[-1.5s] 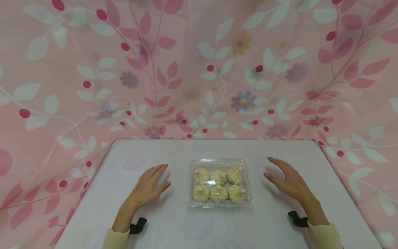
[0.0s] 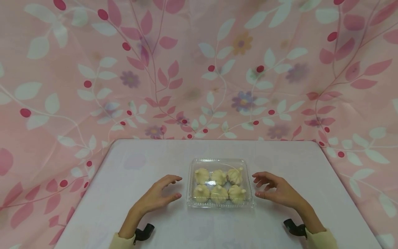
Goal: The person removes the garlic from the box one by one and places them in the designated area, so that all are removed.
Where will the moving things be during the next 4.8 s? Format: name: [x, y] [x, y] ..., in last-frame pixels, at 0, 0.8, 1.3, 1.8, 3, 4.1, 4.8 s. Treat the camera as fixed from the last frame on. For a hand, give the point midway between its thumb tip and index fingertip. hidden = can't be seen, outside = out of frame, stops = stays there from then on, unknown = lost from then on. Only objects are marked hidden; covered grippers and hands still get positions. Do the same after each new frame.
left hand: [179, 188] [183, 196] [185, 198] stops
right hand: [254, 186] [251, 193] [251, 197] stops

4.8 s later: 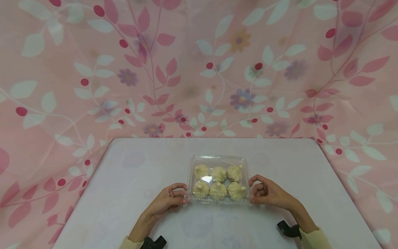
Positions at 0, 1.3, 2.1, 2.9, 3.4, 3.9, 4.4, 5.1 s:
left hand: [185, 196] [187, 198] [187, 197] [185, 194] [185, 193] [185, 192] [186, 191] [185, 187]

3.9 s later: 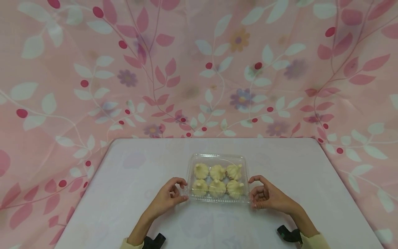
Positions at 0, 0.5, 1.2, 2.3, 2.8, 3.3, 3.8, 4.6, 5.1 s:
left hand: [185, 192] [186, 192] [185, 187] [183, 163] [183, 156] [184, 153] [185, 150] [186, 144] [186, 145]

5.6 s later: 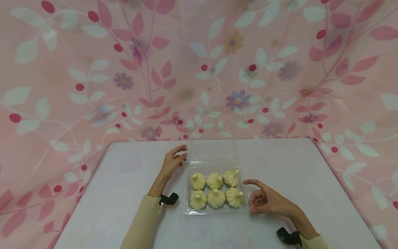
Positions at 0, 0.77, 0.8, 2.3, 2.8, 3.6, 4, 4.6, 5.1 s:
left hand: [184, 151] [183, 155] [183, 155] [180, 195] [182, 199] stops

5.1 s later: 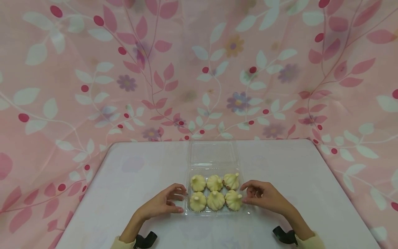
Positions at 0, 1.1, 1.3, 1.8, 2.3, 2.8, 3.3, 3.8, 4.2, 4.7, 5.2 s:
white garlic bulb: [233, 201] [234, 201] [234, 201] [235, 199] [240, 191] [249, 183] [256, 180] [259, 177] [260, 176] [258, 176] [256, 176]
right hand: [242, 197] [240, 199] [240, 198] [243, 194] [250, 187] [258, 179] [264, 173] [264, 171] [265, 170] [263, 168] [260, 169]

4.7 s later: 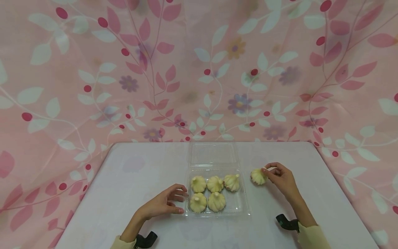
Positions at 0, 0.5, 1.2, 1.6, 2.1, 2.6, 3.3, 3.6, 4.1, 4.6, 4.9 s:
right hand: [264, 170] [260, 170] [260, 172] [259, 172] [252, 176] [243, 182] [231, 188] [227, 190] [221, 195] [218, 197] [216, 198]

